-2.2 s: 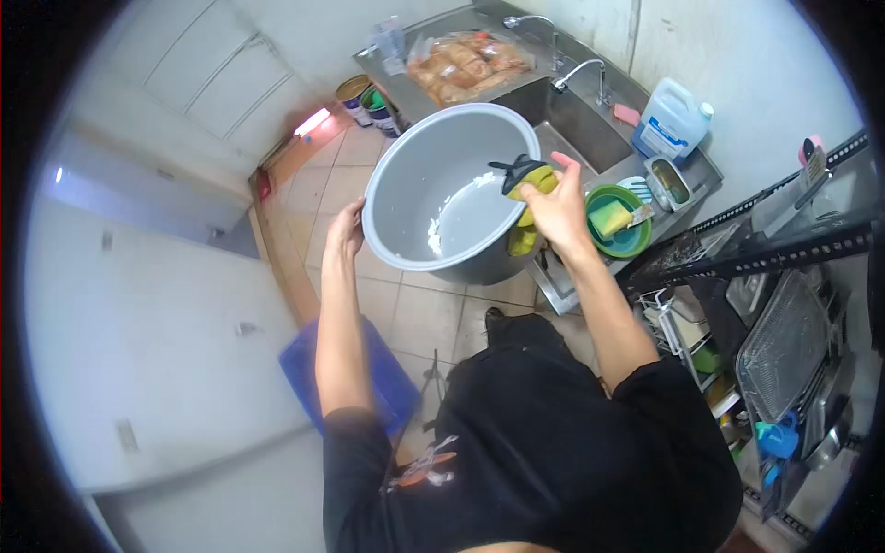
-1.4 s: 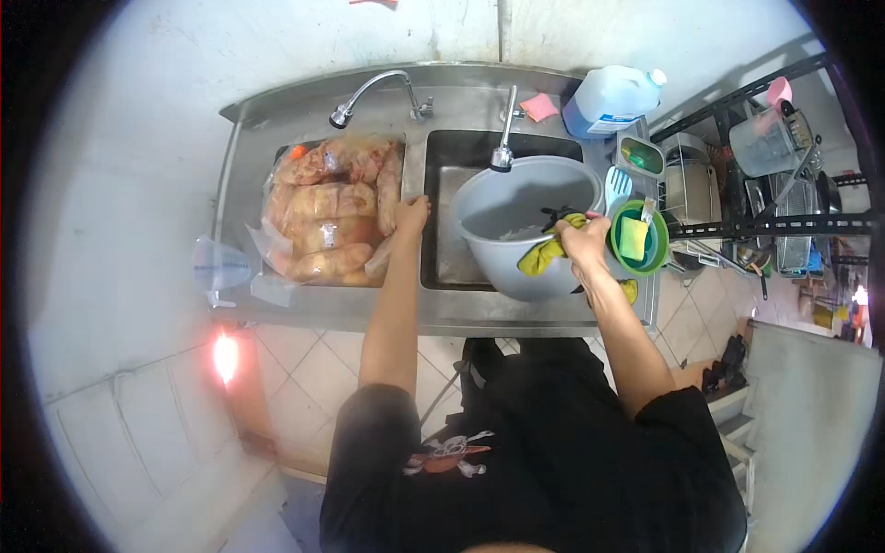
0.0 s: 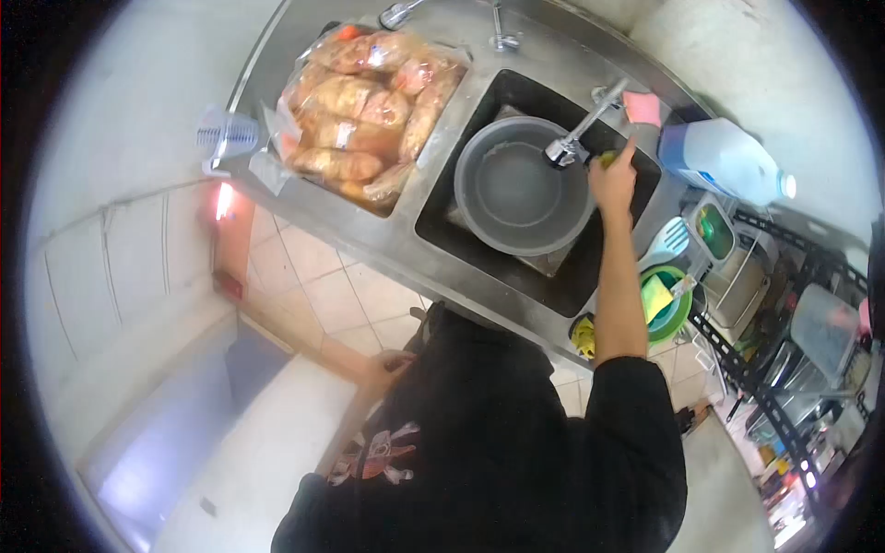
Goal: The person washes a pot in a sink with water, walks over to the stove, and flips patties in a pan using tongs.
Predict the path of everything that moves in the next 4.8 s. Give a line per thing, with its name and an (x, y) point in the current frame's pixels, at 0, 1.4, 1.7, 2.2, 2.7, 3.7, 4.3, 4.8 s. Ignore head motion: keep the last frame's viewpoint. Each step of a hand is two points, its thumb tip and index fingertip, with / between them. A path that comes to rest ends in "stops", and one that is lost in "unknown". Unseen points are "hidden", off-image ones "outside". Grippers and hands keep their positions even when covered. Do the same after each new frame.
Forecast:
yellow and black glove: (607, 159) (615, 140) (628, 166) (540, 284) (501, 355) (448, 358) (494, 396) (514, 407)
left hand: (409, 366)/(409, 356) (382, 378)/(396, 385) (388, 365)/(395, 376) (373, 388)/(398, 379) (350, 352)/(357, 342) (340, 387)/(347, 390) (319, 366)/(319, 366) (441, 429)/(446, 401)
right hand: (596, 162)/(633, 142) (614, 129)/(617, 97) (617, 148)/(617, 122) (528, 275)/(529, 256) (463, 371)/(469, 352) (409, 391)/(427, 366) (458, 427)/(466, 403) (481, 440)/(491, 427)

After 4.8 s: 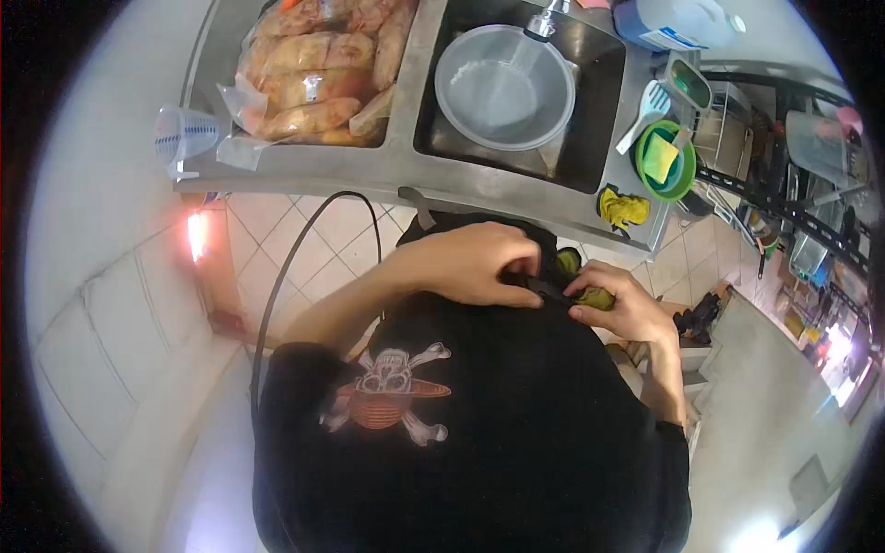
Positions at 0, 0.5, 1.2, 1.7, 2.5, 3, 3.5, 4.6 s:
yellow and black glove: (584, 282) (609, 331) (596, 302) (590, 198) (611, 212) stops
yellow and green sponge: (660, 158) (660, 158) (660, 158) (660, 158) (660, 158) (660, 158) (660, 158) (499, 94)
left hand: (529, 304)/(521, 274) (485, 321)/(484, 305) (507, 310)/(513, 287) (407, 288)/(421, 279) (465, 131)/(462, 128) (457, 123)/(436, 111) (500, 82)/(514, 90) (456, 116)/(430, 92)
right hand: (572, 315)/(576, 296) (597, 354)/(610, 342) (571, 321)/(574, 302) (599, 192)/(606, 166) (622, 219)/(643, 215) (581, 126)/(581, 123) (489, 88)/(492, 86) (503, 90)/(507, 85)

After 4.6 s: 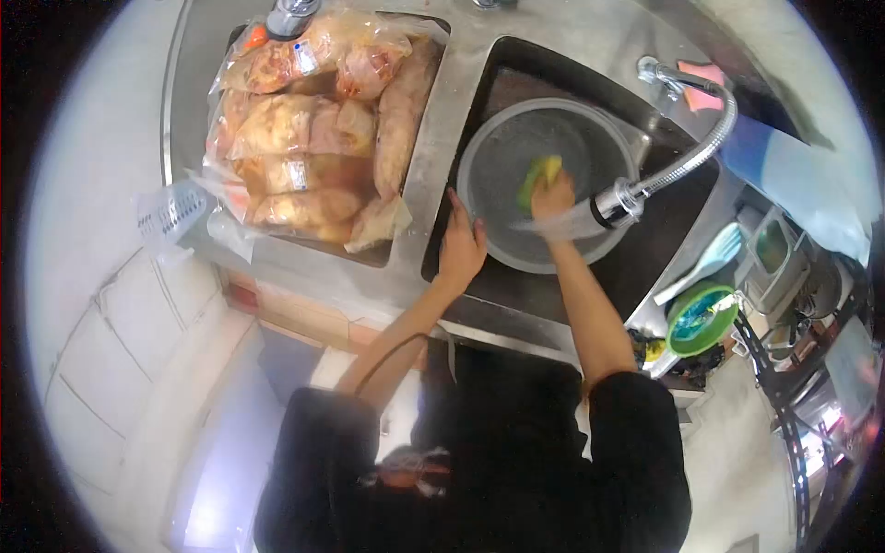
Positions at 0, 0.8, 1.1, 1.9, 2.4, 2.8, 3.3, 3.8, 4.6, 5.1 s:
large gray pot: (548, 185) (561, 192) (561, 188) (565, 191) (567, 192) (565, 194) (566, 194) (560, 195) (576, 202) (560, 196)
yellow and green sponge: (539, 180) (577, 141) (500, 195) (501, 177) (502, 167) (495, 168) (559, 224) (619, 287) (690, 309) (690, 309)
left hand: (478, 224)/(448, 189) (481, 227)/(474, 211) (481, 219)/(473, 209) (478, 211)/(474, 206) (480, 210)/(476, 206) (475, 206)/(471, 205) (478, 206)/(474, 192) (546, 193)/(542, 179) (506, 220)/(506, 192) (489, 180)/(480, 161)
right hand: (545, 178)/(551, 167) (563, 154)/(565, 149) (504, 195)/(507, 189) (534, 225)/(535, 216) (506, 177)/(511, 169) (496, 178)/(499, 168) (570, 164)/(569, 163) (637, 300)/(645, 288) (495, 139)/(501, 131) (543, 175)/(548, 173)

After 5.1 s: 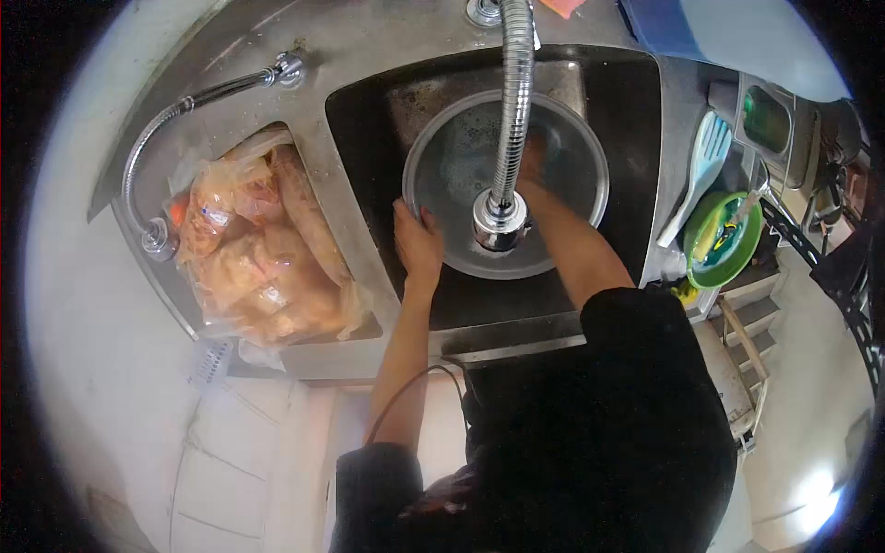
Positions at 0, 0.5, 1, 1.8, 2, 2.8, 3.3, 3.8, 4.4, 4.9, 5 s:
large gray pot: (505, 184) (501, 173) (504, 185) (530, 208) (524, 213) (540, 227) (561, 240) (596, 332) (695, 377) hidden hidden
left hand: (426, 211)/(408, 198) (427, 204)/(394, 174) (494, 176)/(490, 163) (440, 228)/(424, 214) (476, 229)/(462, 213) (606, 217)/(600, 195) (424, 206)/(402, 184) (514, 303)/(502, 277) (669, 354)/(670, 338) (794, 299)/(794, 289) (808, 286)/(807, 277)
right hand: (493, 160)/(500, 153) (470, 165)/(476, 142) (494, 179)/(476, 170) (592, 194)/(613, 171) (564, 195)/(573, 179) (508, 224)/(517, 205) (541, 226)/(552, 214) (543, 321)/(538, 318) (695, 348)/(696, 343) (734, 336)/(726, 336) (751, 323)/(744, 323)

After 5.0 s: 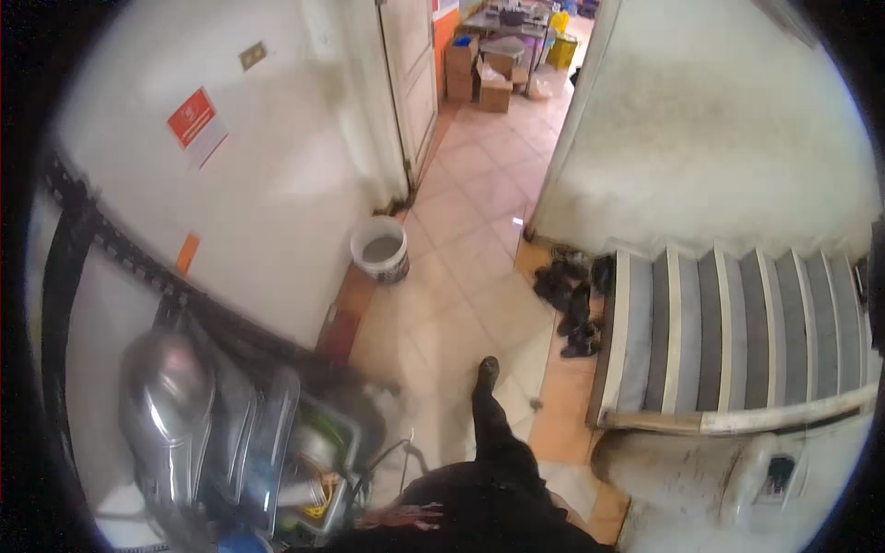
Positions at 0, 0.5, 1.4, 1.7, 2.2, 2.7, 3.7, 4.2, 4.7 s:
left hand: (411, 473)/(412, 461) (465, 194)/(473, 191) (516, 37)/(518, 43) (547, 33)/(550, 38) (586, 30)/(586, 35) (587, 36)/(588, 39) (581, 36)/(580, 38) (571, 18)/(571, 20) (565, 27)/(565, 28)
right hand: (545, 479)/(546, 485) (506, 181)/(501, 190) (538, 41)/(537, 48) (559, 36)/(558, 40) (590, 31)/(590, 34) (609, 43)/(609, 46) (599, 14)/(599, 14) (596, 22)/(597, 24) outside

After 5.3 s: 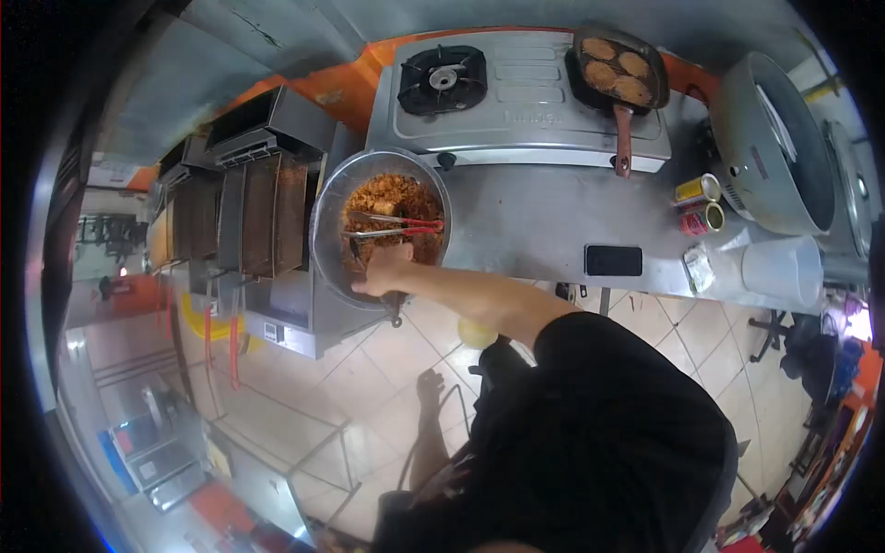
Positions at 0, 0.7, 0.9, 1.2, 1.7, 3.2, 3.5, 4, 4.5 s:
black-handled metal tongs: (373, 265) (403, 243) (418, 233) (689, 108) (663, 96) (645, 59) (671, 72) (638, 67) (675, 87)
round browned patty: (599, 48) (599, 48) (599, 48) (599, 48) (599, 48) (598, 29) (619, 37) (596, 40) (596, 40)
left hand: (429, 374)/(431, 373) (507, 398)/(510, 395) (497, 379)/(500, 377) (523, 332)/(523, 330) (550, 295)/(541, 288) (530, 344)/(530, 341) (532, 348)/(534, 352) (526, 344)/(528, 343) (522, 349)/(524, 348)
right hand: (371, 283)/(381, 265) (409, 259)/(420, 254) (445, 239)/(477, 227) (693, 144)/(691, 110) (680, 113)/(675, 93) (672, 87)/(674, 68) (696, 94)/(692, 100) (663, 96)/(670, 76) (687, 109)/(698, 96)

